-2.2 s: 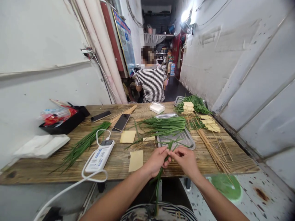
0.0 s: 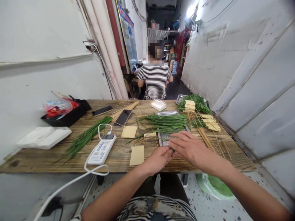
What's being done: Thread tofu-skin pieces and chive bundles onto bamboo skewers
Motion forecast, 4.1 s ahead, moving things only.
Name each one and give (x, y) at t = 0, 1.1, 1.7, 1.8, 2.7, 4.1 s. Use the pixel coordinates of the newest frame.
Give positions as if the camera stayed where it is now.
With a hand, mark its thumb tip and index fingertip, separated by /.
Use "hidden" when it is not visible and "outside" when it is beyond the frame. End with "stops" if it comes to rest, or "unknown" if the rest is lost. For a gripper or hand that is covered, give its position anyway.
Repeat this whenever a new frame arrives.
small bundle of green chives: (166, 157) (155, 157) (170, 140) (170, 140) (168, 141) (160, 142)
left hand: (179, 150)/(174, 157) (173, 152)/(166, 156) (168, 140)/(167, 147) (168, 140)/(167, 146) (168, 140)/(164, 149) (161, 143)/(162, 149)
right hand: (176, 151)/(170, 147) (173, 149)/(175, 153) (175, 141)/(180, 145) (175, 140)/(180, 144) (169, 143)/(168, 145) (173, 137)/(169, 138)

